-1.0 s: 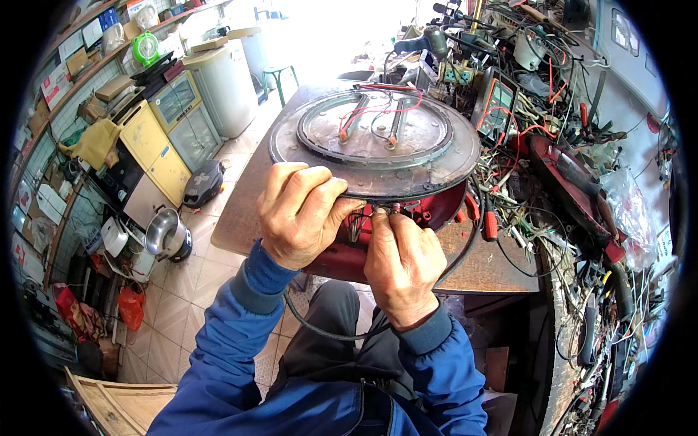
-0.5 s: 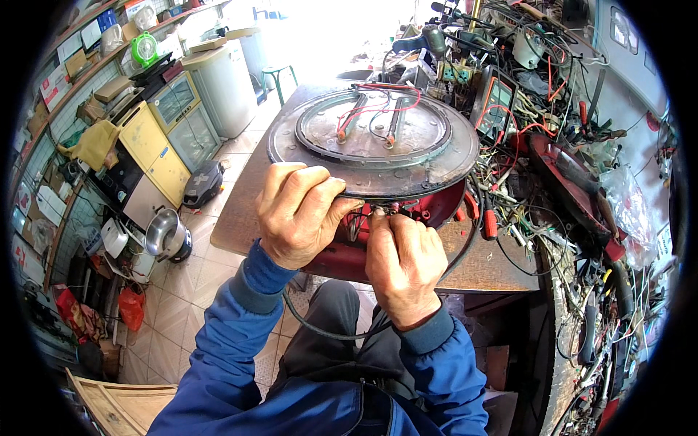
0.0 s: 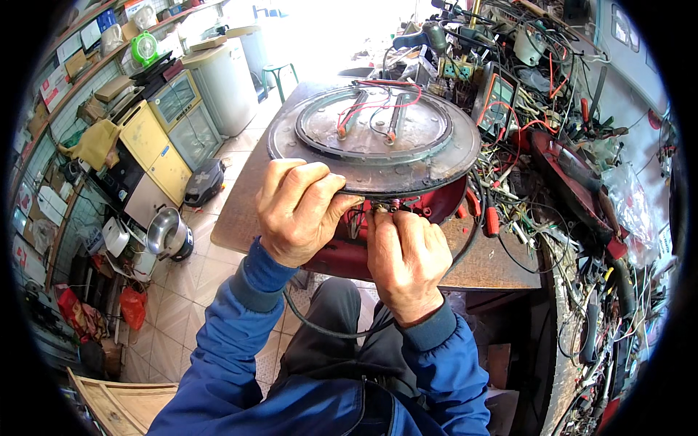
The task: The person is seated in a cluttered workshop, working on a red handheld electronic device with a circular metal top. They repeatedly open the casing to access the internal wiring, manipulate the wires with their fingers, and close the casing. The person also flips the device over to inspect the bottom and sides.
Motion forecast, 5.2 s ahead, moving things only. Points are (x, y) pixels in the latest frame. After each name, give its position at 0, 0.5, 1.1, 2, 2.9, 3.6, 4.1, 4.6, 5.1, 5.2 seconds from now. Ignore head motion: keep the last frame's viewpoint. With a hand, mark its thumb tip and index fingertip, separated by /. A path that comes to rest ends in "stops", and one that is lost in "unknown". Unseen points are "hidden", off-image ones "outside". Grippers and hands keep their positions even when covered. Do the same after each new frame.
left hand: (356, 195)/(339, 178) (357, 195)/(340, 178) (356, 197)/(339, 179) (363, 214)/(341, 191) (363, 222)/(347, 197) (356, 195)/(343, 176) stops
right hand: (378, 226)/(382, 207) (385, 231)/(393, 219) (417, 240)/(425, 233) (426, 255)/(435, 238) (422, 250)/(432, 237) (404, 230)/(415, 219) (391, 227)/(399, 227) stops

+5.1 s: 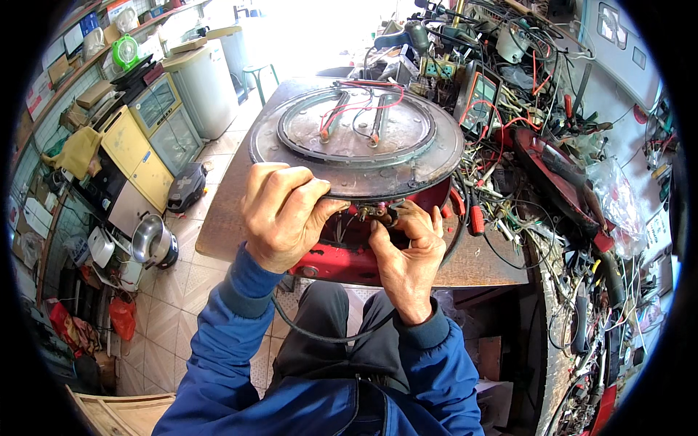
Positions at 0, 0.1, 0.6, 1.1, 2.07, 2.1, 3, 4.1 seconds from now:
round metal heating plate: (357, 141) (357, 140) (355, 138) (355, 141) (354, 152) (354, 151) (353, 158) (355, 161)
left hand: (341, 200)/(324, 183) (342, 199)/(324, 182) (343, 201)/(319, 181) (339, 201)/(318, 183) (333, 224)/(327, 207) (333, 225)/(327, 207) (335, 237)/(329, 221) (241, 194)/(227, 219)
right hand: (372, 228)/(384, 231) (372, 230)/(384, 231) (403, 209)/(409, 195) (398, 203)/(403, 197) (430, 218)/(434, 207) (430, 218)/(434, 207) (441, 215)/(442, 209) (477, 203)/(479, 196)

